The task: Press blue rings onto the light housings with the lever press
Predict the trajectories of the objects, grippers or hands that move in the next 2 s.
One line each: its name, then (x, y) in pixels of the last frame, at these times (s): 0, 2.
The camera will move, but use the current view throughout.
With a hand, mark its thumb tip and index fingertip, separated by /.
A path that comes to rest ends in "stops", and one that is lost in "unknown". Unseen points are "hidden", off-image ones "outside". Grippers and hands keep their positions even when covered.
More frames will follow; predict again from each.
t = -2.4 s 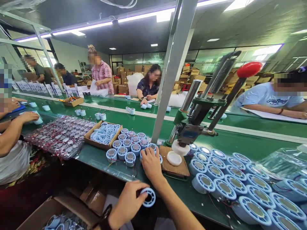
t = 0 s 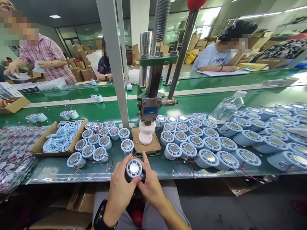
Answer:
blue plastic ring: (134, 169) (146, 132)
round blue light housing: (134, 171) (146, 137)
left hand: (133, 176)/(132, 155) (151, 145)/(143, 124)
right hand: (139, 177)/(143, 152) outside

